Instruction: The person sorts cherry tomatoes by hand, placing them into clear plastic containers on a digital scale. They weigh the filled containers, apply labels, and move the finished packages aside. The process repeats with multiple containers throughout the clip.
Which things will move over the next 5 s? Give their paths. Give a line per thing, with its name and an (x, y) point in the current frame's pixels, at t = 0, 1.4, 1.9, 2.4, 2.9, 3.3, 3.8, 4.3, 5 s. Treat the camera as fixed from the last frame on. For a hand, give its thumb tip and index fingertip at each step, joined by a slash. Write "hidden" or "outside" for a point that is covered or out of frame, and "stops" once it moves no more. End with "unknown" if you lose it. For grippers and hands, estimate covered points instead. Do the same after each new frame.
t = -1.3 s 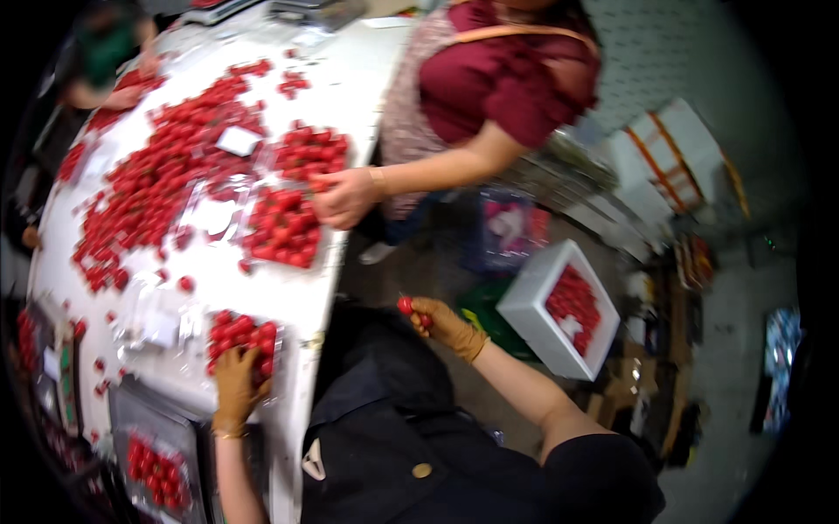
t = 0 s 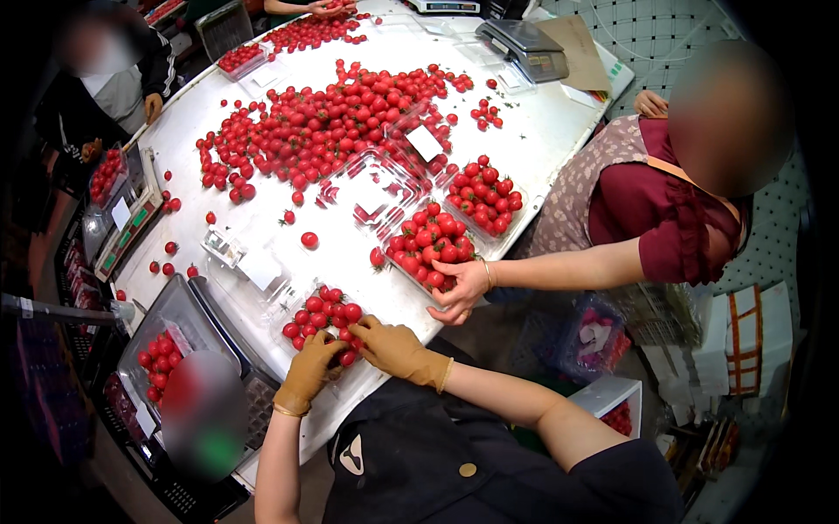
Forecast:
small handful of cherry tomatoes: hidden (326, 338) (212, 394) (157, 371) hidden hidden hidden hidden hidden
large handful of cherry tomatoes: hidden hidden hidden hidden (316, 325) (309, 360) (321, 401) (311, 408) (319, 406)
left hand: (343, 369)/(349, 346) (342, 354)/(333, 342) (194, 390)/(194, 371) (137, 384)/(129, 372) (334, 340)/(327, 330) (294, 357)/(300, 346) (298, 389)/(313, 375) (294, 403)/(302, 381) (292, 404)/(308, 381)
right hand: (362, 348)/(355, 329) (357, 323)/(356, 305) (276, 338)/(272, 345) (222, 300)/(214, 300) (342, 314)/(337, 307) (331, 311)/(331, 306) (316, 331)/(308, 328) (320, 369)/(303, 348) (340, 346)/(323, 346)

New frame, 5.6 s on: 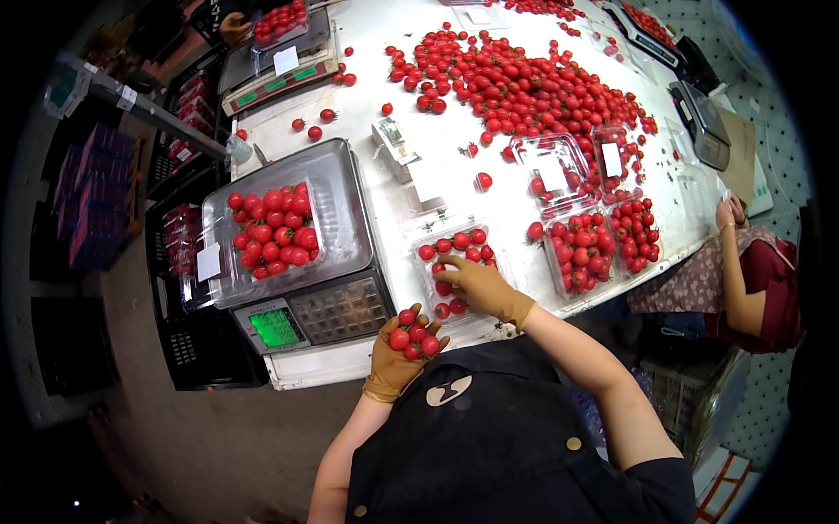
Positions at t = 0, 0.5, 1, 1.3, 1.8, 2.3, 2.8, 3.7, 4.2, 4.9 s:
large handful of cherry tomatoes: (413, 337) (414, 334) (417, 344) (418, 345) (266, 215) hidden hidden hidden hidden hidden
cherry tomato: hidden hidden hidden hidden hidden hidden (442, 312) (445, 309) (445, 308) (296, 234)
left hand: (397, 319)/(416, 307) (421, 342)/(424, 307) (395, 329)/(422, 313) (387, 326)/(418, 311) (288, 221)/(269, 191) (252, 199)/(244, 178) (277, 208)/(273, 184) (262, 242)/(247, 223) (289, 249)/(275, 231) (244, 297)/(235, 286)
right hand: (455, 290)/(438, 278) (452, 332)/(429, 291) (415, 338)/(410, 310) (420, 328)/(417, 288) (461, 298)/(465, 257) (481, 288)/(484, 261) (482, 294)/(481, 271) (453, 306)/(447, 302) (448, 315)/(452, 305) (284, 247)/(285, 223)

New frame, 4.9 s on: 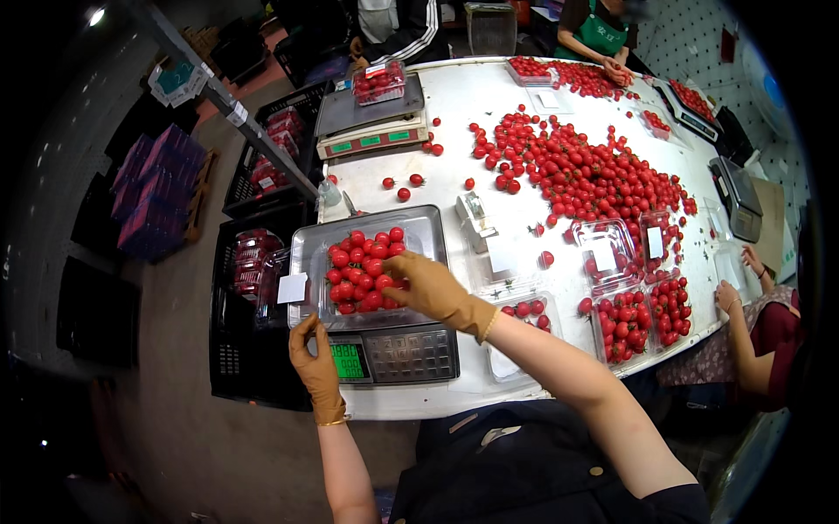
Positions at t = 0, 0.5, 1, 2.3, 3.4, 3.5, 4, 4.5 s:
cherry tomato: hidden hidden hidden hidden hidden hidden (534, 320) (387, 259)
left hand: (324, 327)/(317, 316) (339, 348)/(336, 338) (486, 385)/(491, 374) (451, 393)/(453, 386) (457, 395)/(457, 388) stops
right hand: (377, 290)/(381, 271) (509, 294)/(504, 288) (521, 347)/(520, 340) (434, 245)/(429, 239) (525, 313)/(526, 307) (522, 303)/(523, 297) (526, 329)/(532, 315) (394, 277)/(387, 254)

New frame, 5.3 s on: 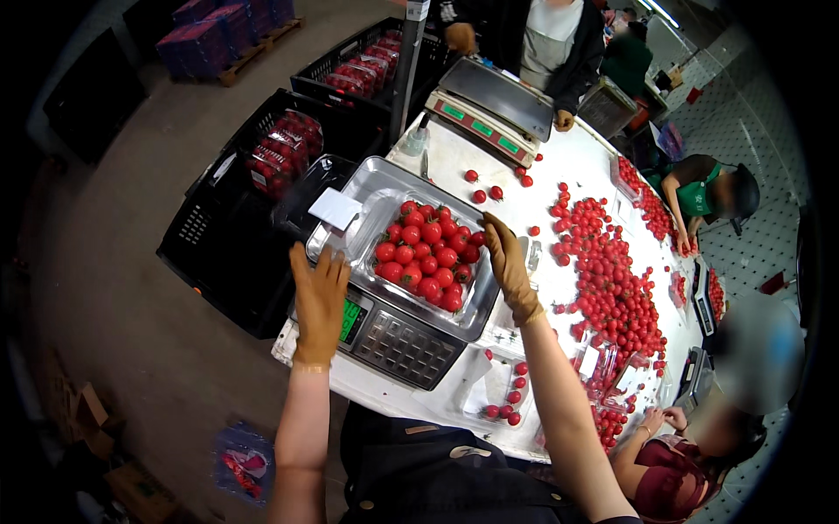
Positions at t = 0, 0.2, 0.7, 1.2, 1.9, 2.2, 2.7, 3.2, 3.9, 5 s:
clear clamshell of tomatoes with red label: (426, 254) (424, 261) (435, 257) (435, 249) (435, 252) (435, 252) (435, 252) (435, 252) (435, 252) (447, 251)
open clear clamshell with white pad: (497, 389) (497, 389) (497, 389) (497, 389) (497, 389) (497, 389) (525, 399) stops
left hand: (294, 252)/(299, 239) (306, 179)/(341, 166) (414, 286)/(382, 253) (396, 261)/(380, 231) (376, 271)/(372, 262) (368, 315)/(362, 304) (497, 396)/(499, 360) (490, 343)/(492, 330) (489, 290)/(494, 297) (438, 228)/(435, 224)
right hand: (488, 228)/(485, 215) (513, 263)/(499, 252) (480, 255)/(479, 235) (465, 275)/(486, 252) (460, 284)/(470, 291) (489, 292)/(487, 288) (512, 298)/(522, 294) (516, 272)/(512, 281) (514, 384)/(518, 387) (427, 378)/(432, 378)

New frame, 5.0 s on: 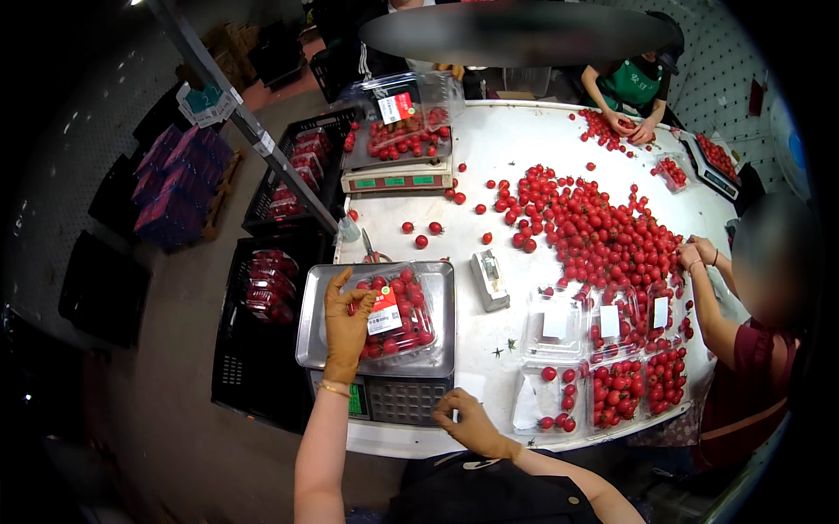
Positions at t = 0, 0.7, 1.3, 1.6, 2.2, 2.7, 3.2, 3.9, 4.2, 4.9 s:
clear clamshell of tomatoes with red label: (391, 313) (398, 326) (368, 431) (238, 380) (268, 318) stops
left hand: (378, 298)/(376, 296) (363, 327)/(368, 327) (314, 442)/(350, 429) (241, 411)/(277, 390) (289, 339)/(292, 326) (255, 350)/(263, 339) (496, 414)/(503, 396) (529, 411)/(536, 394) stops
right hand: (434, 416)/(440, 414) (430, 403)/(438, 404) (432, 386)/(442, 384) (448, 400)/(457, 403) (491, 424)/(498, 429) (580, 440)/(594, 435) (536, 413)/(534, 396) (545, 404)/(554, 385) (554, 393)/(555, 381) (562, 395)/(563, 378)

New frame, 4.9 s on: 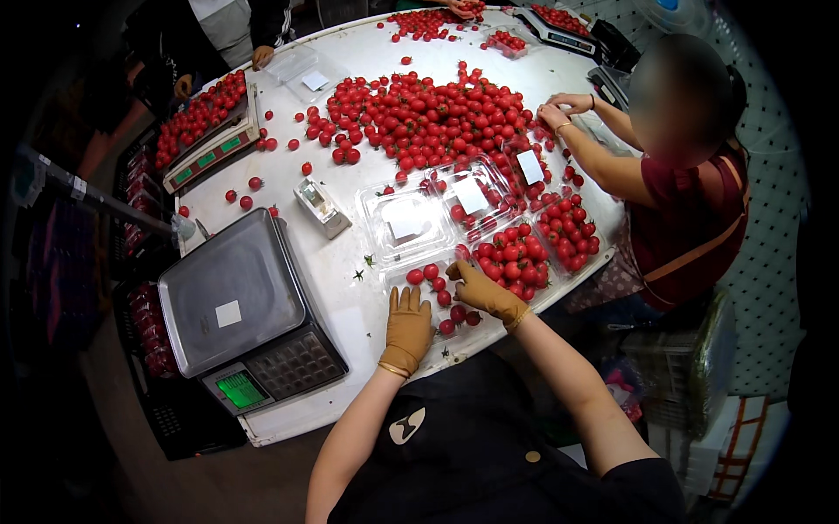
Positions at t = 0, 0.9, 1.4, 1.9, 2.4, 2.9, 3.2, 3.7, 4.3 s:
few cherry tomatoes: hidden hidden hidden (469, 271) (393, 292) (391, 290) (391, 290) hidden hidden
few cherry tomatoes: hidden hidden hidden hidden hidden (476, 252) (483, 251) (417, 283) (418, 275)
cherry tomato: hidden hidden hidden hidden hidden hidden hidden (481, 261) (526, 264)
left hand: (432, 325)/(427, 305) (424, 326)/(425, 328) (430, 317)/(435, 301) (475, 280)/(471, 260) (404, 313)/(405, 291) (478, 274)/(476, 249) (484, 274)/(479, 251) (422, 293)/(416, 278) (471, 261)/(471, 250)
right hand: (455, 292)/(447, 274) (445, 323)/(443, 314) (509, 271)/(507, 253) (511, 272)/(507, 259) (493, 268)/(485, 256) (500, 256)/(491, 245) (493, 260)/(489, 248) (481, 273)/(481, 264) (534, 260)/(522, 255)

